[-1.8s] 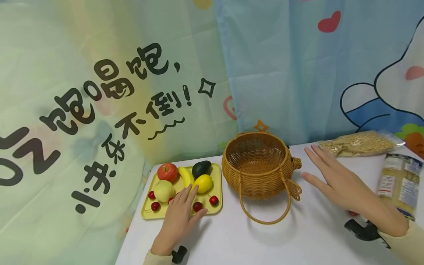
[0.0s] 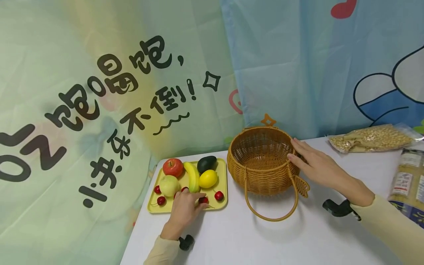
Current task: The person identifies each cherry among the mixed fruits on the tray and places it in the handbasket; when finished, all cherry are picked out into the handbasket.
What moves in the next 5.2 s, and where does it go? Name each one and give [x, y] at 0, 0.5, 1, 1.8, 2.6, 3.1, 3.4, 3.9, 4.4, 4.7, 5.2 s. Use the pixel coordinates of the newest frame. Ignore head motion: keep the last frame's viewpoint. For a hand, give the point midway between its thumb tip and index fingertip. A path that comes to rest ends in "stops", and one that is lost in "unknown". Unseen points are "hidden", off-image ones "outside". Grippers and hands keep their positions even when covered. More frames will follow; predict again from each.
red cherry: [204, 201] [204, 201] [203, 194] [228, 153] [255, 128] [276, 130] [276, 136] [273, 151] [272, 153] [261, 154] [261, 154]
left hand: [214, 199] [214, 198] [213, 193] [236, 153] [264, 129] [284, 131] [283, 136] [281, 151] [280, 154] [282, 154] [283, 148]

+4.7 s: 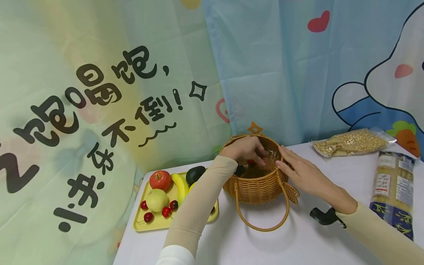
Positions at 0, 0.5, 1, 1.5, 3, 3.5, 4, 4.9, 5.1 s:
left hand: [270, 160] [271, 154] [265, 146] [242, 156] [155, 213] stops

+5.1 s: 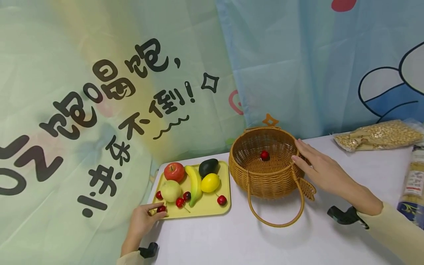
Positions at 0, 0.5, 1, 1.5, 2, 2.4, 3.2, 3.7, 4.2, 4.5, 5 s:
dark red cherry: [162, 210] [161, 208] [174, 196] [206, 172] [239, 148] [257, 135] [274, 138] [276, 148] [278, 153] [278, 155] [274, 162]
left hand: [172, 205] [172, 205] [186, 194] [217, 171] [251, 149] [267, 136] [283, 139] [285, 150] [286, 154] stops

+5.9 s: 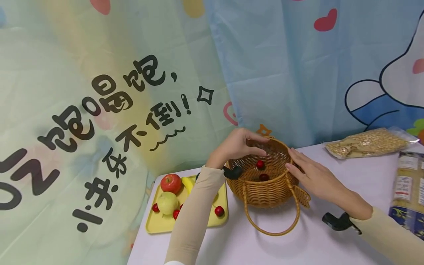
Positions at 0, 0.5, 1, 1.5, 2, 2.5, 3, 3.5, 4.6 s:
left hand: [271, 147] [245, 150] [223, 164] [213, 183] [218, 198] [223, 206] [226, 209] [229, 208] [226, 205]

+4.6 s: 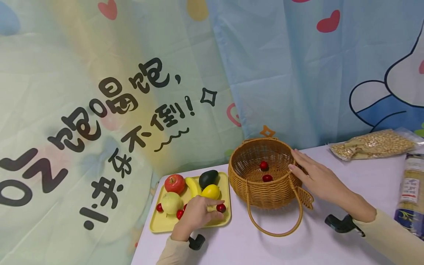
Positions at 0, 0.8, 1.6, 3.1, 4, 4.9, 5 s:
red cherry: [221, 208] [226, 187] [248, 157] [277, 161] hidden hidden hidden
left hand: [229, 206] [234, 186] [257, 159] [283, 161] [283, 163] [279, 149] [275, 146]

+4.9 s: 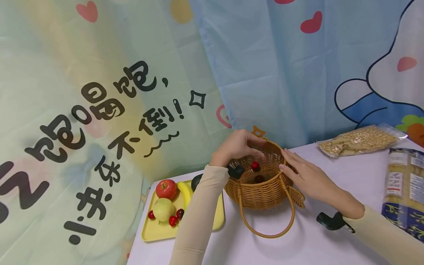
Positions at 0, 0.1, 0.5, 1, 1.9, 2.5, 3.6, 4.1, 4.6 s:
left hand: [269, 149] [265, 147] [253, 149] [230, 163] [186, 201] [166, 219] [159, 213] [163, 212] [162, 211]

